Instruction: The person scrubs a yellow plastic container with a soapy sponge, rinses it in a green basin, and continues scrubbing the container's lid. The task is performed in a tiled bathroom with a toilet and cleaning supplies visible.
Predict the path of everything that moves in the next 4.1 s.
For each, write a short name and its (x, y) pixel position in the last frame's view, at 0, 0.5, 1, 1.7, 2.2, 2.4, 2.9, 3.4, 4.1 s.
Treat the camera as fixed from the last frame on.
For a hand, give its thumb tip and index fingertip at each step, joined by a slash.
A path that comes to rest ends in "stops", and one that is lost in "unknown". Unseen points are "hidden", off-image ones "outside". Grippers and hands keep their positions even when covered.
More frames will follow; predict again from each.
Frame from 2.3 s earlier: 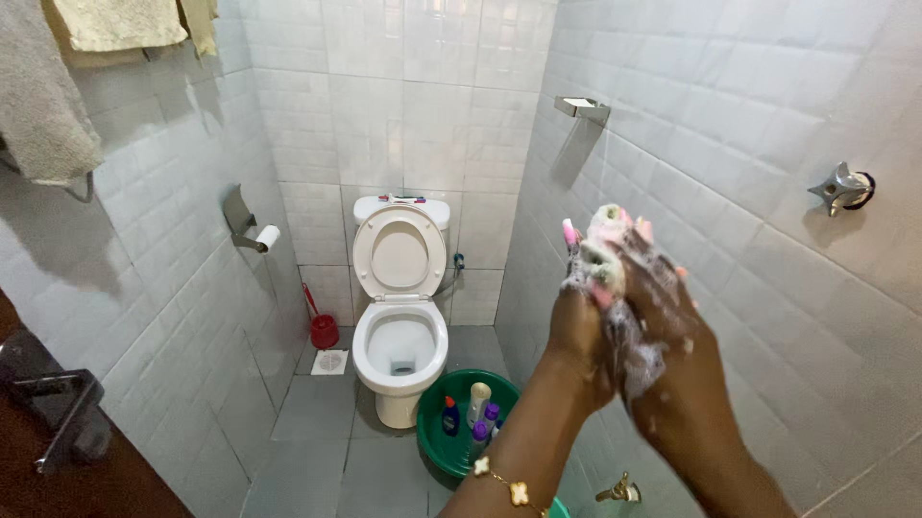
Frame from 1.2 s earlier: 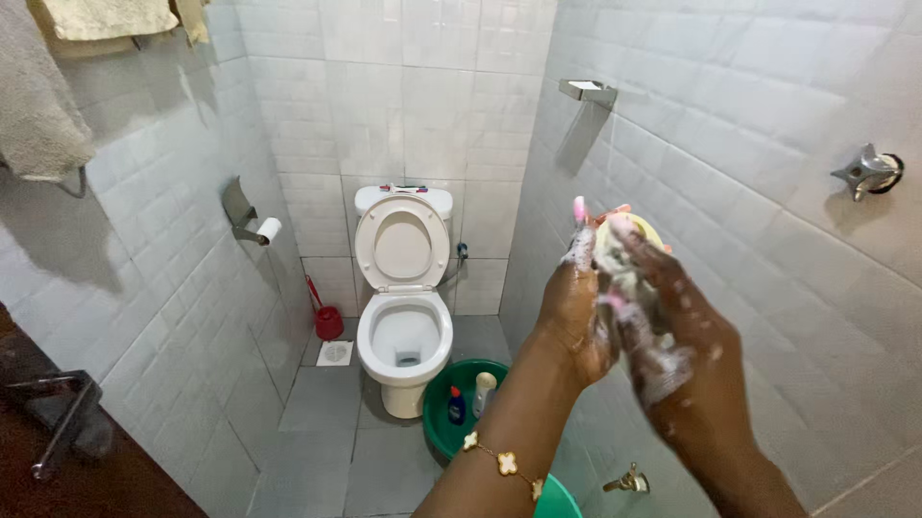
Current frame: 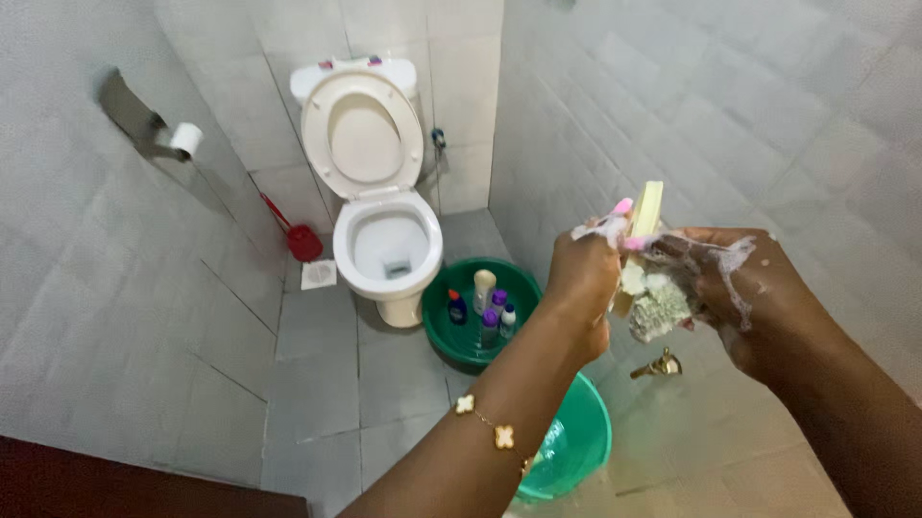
pale green soapy sponge: (657, 302) (589, 356) (563, 387) (540, 405) (542, 403) (551, 402) (555, 393) (575, 371) outside
yellow plastic lid with holes: (641, 230) (576, 313) (553, 352) (534, 376) (538, 375) (546, 373) (505, 394) hidden hidden
left hand: (624, 220)/(643, 228) (561, 309)/(573, 302) (543, 351)/(550, 348) (516, 372)/(521, 374) (519, 403)/(520, 395) (525, 405)/(526, 395) (530, 412)/(531, 393) (549, 392)/(551, 377) outside
right hand: (668, 281)/(647, 265) (601, 323)/(584, 322) (569, 384)/(556, 361) (538, 387)/(532, 385) (548, 383)/(542, 385) (555, 389)/(552, 388) (561, 381)/(555, 381) (572, 374)/(569, 341) outside

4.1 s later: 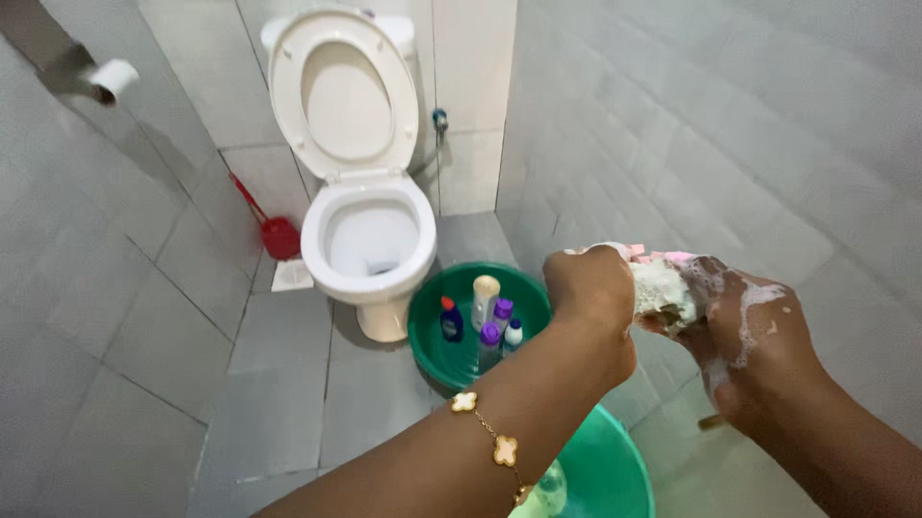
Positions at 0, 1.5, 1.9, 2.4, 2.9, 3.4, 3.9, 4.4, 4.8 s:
pale green soapy sponge: (660, 289) outside outside outside outside outside outside outside outside
left hand: (615, 261)/(627, 253) outside outside outside outside outside outside outside outside
right hand: (692, 267)/(671, 269) outside outside outside outside outside outside outside outside

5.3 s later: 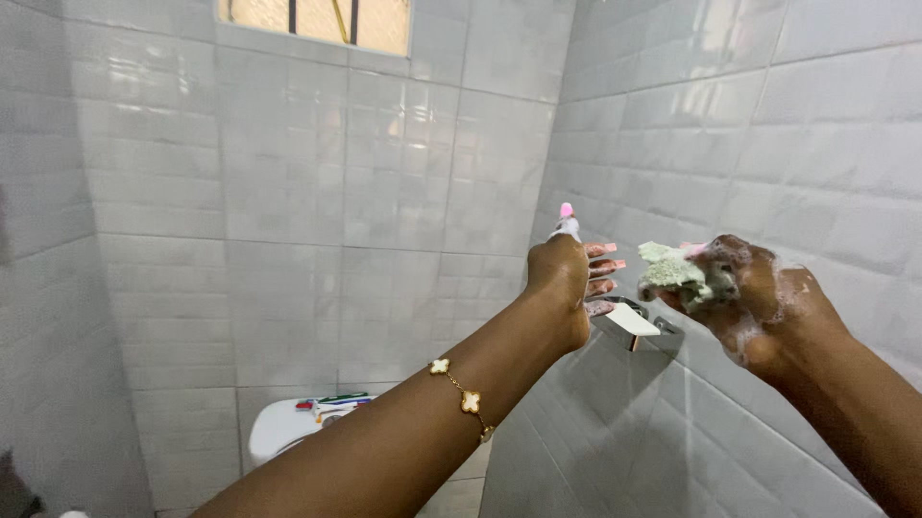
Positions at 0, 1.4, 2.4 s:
pale green soapy sponge: (673, 273) (667, 326) (666, 321)
left hand: (565, 223)/(612, 253) (616, 287)/(633, 306) (615, 274)/(629, 296)
right hand: (724, 249)/(700, 252) (694, 319)/(684, 304) (686, 295)/(692, 280)

